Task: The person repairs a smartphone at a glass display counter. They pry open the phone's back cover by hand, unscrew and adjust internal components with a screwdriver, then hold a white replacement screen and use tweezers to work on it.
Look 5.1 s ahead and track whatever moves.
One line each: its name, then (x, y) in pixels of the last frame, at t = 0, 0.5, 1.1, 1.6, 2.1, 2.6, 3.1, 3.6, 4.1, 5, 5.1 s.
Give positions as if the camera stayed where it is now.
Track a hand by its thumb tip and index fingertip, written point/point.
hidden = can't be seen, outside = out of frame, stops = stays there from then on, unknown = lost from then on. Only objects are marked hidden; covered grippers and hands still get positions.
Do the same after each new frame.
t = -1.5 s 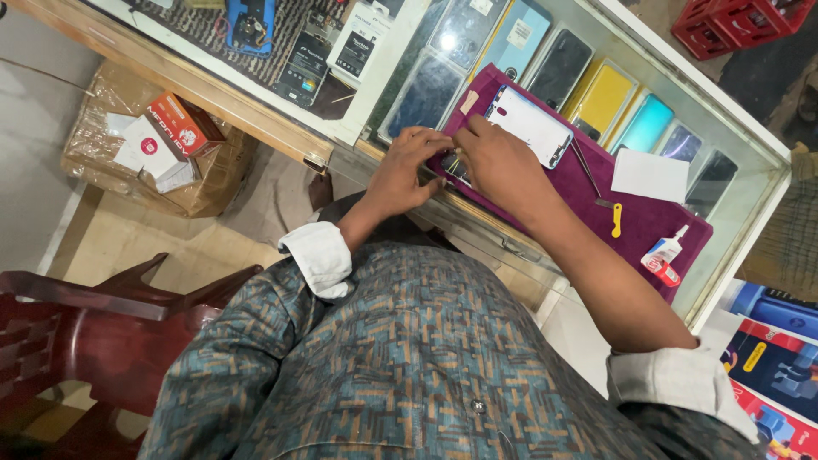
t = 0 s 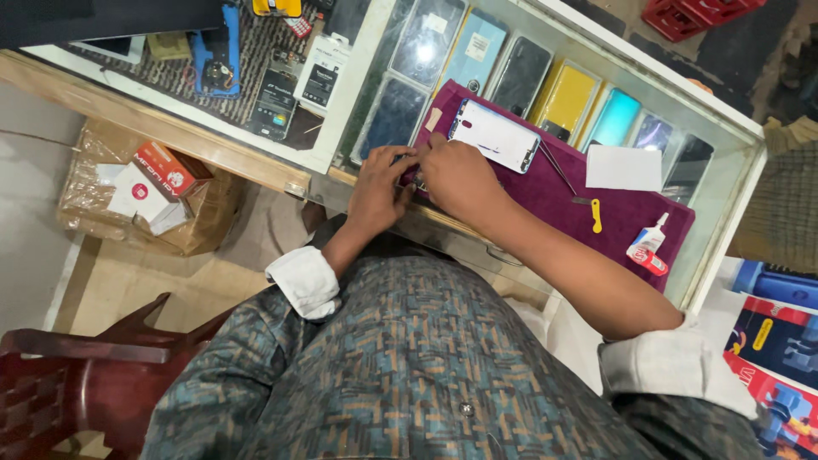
green-handled screwdriver: hidden (528, 161) (538, 173) (524, 190) (520, 194) (489, 226) (499, 215) (490, 154) (486, 148) hidden hidden
opened black smartphone with rubber bands: (427, 185) (459, 183) stops
left hand: (408, 190)/(417, 160) (413, 189)/(419, 160) (415, 151)/(421, 144) (454, 149)/(472, 159) (458, 161)/(467, 167) (428, 206)/(434, 215) (424, 189)/(435, 204) (445, 196)/(462, 151) (445, 195)/(463, 151) (443, 187)/(454, 146) (441, 189)/(452, 137)
right hand: (430, 175)/(430, 163) (512, 157)/(522, 150) (527, 166)/(535, 161) (510, 186)/(517, 177) (511, 194)/(517, 184) (480, 226)/(489, 214) (489, 212)/(495, 203) (476, 158)/(487, 150) (472, 152)/(482, 146) (463, 152)/(481, 146) (461, 155)/(474, 142)

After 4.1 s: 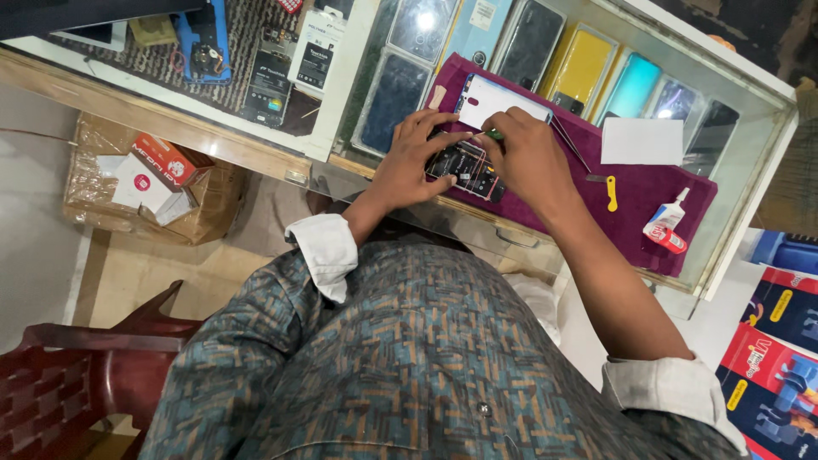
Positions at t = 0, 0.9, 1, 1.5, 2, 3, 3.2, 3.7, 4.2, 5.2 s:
green-handled screwdriver: (492, 134) hidden hidden hidden hidden hidden hidden hidden (504, 158) (558, 194)
opened black smartphone with rubber bands: (465, 170) (465, 170) (465, 170) (464, 173) (463, 173) (462, 185) (461, 188) stops
left hand: (451, 184)/(468, 137) (448, 175)/(459, 132) (446, 177)/(456, 123) (438, 186)/(456, 118) (440, 187)/(458, 123) (438, 198)/(454, 143) (437, 200)/(454, 144) (436, 202)/(451, 145) (439, 206)/(453, 146) (439, 161)/(444, 150)
right hand: (478, 139)/(488, 132) (468, 138)/(487, 131) (466, 142)/(480, 127) (465, 137)/(480, 123) (462, 145)/(480, 135) (460, 153)/(471, 144) (457, 152)/(477, 147) (457, 160)/(476, 152) (491, 165)/(498, 155) (550, 186)/(552, 182)

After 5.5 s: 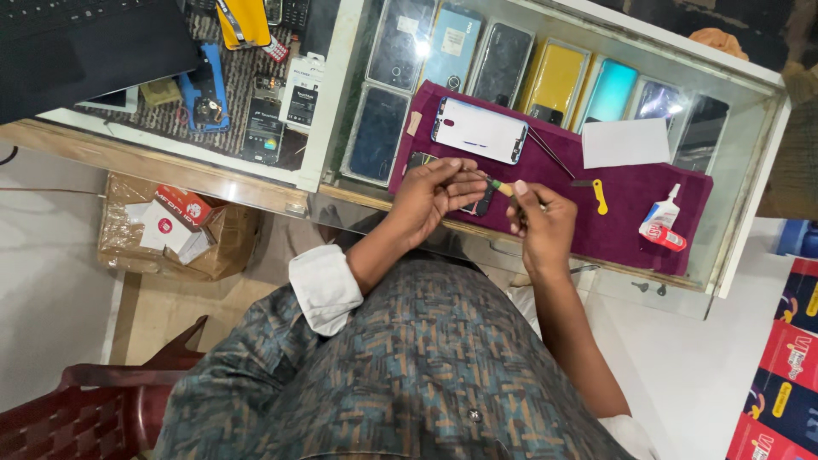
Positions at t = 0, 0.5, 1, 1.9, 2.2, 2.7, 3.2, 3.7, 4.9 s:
green-handled screwdriver: (514, 193) (521, 197) (526, 197) (531, 201) (540, 207) (528, 224) (516, 224) hidden hidden
left hand: (452, 158)/(472, 165) (455, 166)/(466, 172) (460, 165)/(468, 172) (469, 175)/(478, 183) (464, 173)/(480, 191) (465, 236)/(477, 204) (463, 248)/(488, 219) (462, 230)/(483, 202) (465, 219)/(482, 187)
right hand: (521, 185)/(511, 191) (515, 187)/(512, 190) (514, 190)/(520, 181) (520, 198)/(527, 189) (531, 202)/(536, 195) (512, 222)/(524, 217) (500, 223)/(514, 218) (495, 225)/(513, 224) (493, 223)/(512, 218)

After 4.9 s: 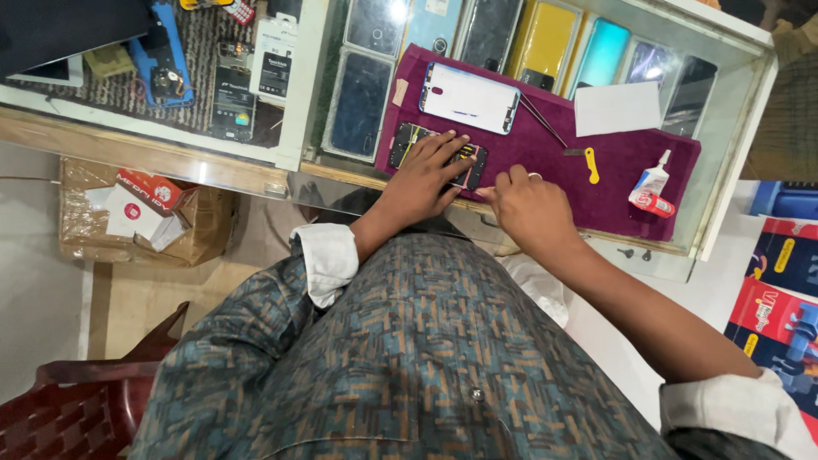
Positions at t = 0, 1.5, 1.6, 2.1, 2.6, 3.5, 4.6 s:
white phone panel with blue rim: (469, 98) (469, 98) (469, 98) (469, 98) (469, 98) (469, 98) (485, 142)
left hand: (456, 192)/(473, 158) (454, 190)/(470, 156) (454, 190)/(470, 157) (452, 192)/(467, 158) (445, 179)/(457, 144) (388, 141)/(387, 123) (444, 101)/(445, 99)
right hand: (486, 195)/(504, 189) (482, 191)/(498, 189) (482, 192)/(497, 189) (482, 198)/(496, 190) (615, 167)/(626, 153) (466, 118)/(472, 112) (512, 119)/(517, 114)

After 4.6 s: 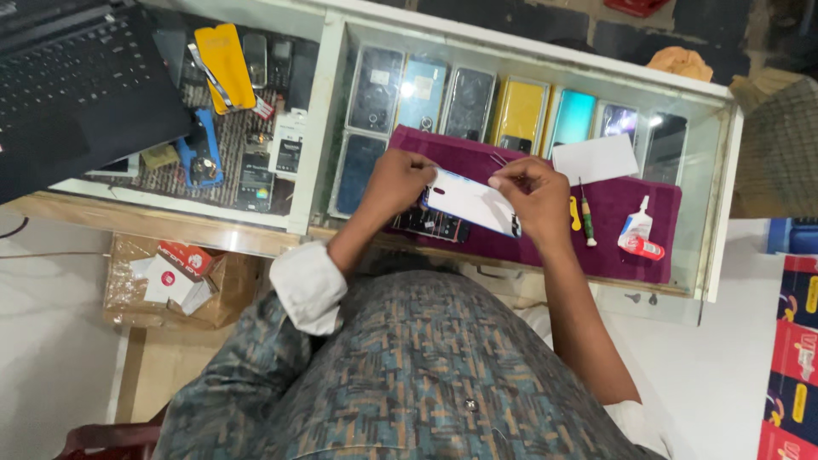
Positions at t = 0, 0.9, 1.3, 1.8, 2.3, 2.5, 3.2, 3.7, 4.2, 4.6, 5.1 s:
white phone panel with blue rim: (472, 202) (464, 230) (465, 226) (452, 217) (488, 294) (481, 285) (476, 291) (479, 292) (477, 294) (478, 293) (469, 288)
left hand: (433, 170)/(434, 169) (425, 202)/(431, 193) (427, 197)/(433, 189) (430, 189)/(429, 179) (444, 247)/(455, 233) (451, 246)/(460, 233) (450, 243)/(459, 238) (451, 245)/(460, 239) (453, 247)/(459, 242) (450, 246)/(458, 240) (438, 249)/(448, 241)
right hand: (492, 182)/(495, 177) (581, 227)/(592, 232) (559, 218)/(570, 222) (587, 225)/(596, 229) (556, 279)/(570, 275) (493, 266)/(502, 256) (471, 255)/(478, 244) (471, 256)/(478, 246) (467, 256)/(477, 248) (470, 253)/(480, 244) (486, 267)/(491, 266)

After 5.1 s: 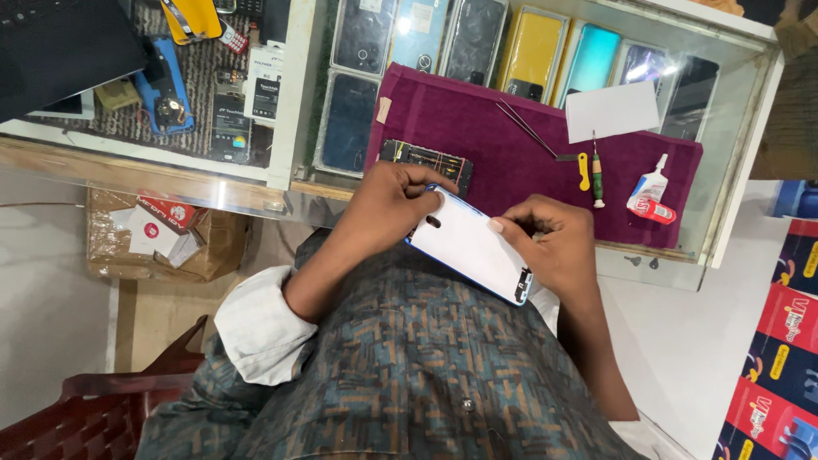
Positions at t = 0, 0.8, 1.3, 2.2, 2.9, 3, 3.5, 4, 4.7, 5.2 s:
white phone panel with blue rim: (474, 245) (454, 246) (466, 289) (472, 307) stops
metal tweezers: (527, 129) (522, 122) (553, 140) (525, 256) (526, 234) (526, 236) (529, 241) (530, 247) (530, 250) (532, 254)
left hand: (441, 201)/(453, 192) (440, 218)/(443, 221) (448, 254)/(447, 266) (459, 273)/(437, 287) (458, 272)/(433, 287) (458, 272)/(434, 287) (457, 271)/(433, 288) (457, 270)/(432, 288) (455, 270)/(429, 287) (459, 268)/(435, 285)
right hand: (495, 222)/(501, 221) (517, 137)/(524, 130) (569, 107)/(584, 91) (509, 266)/(502, 250) (497, 256)/(498, 244) (495, 257)/(497, 246) (497, 258)/(503, 248) (496, 262)/(504, 255) stops

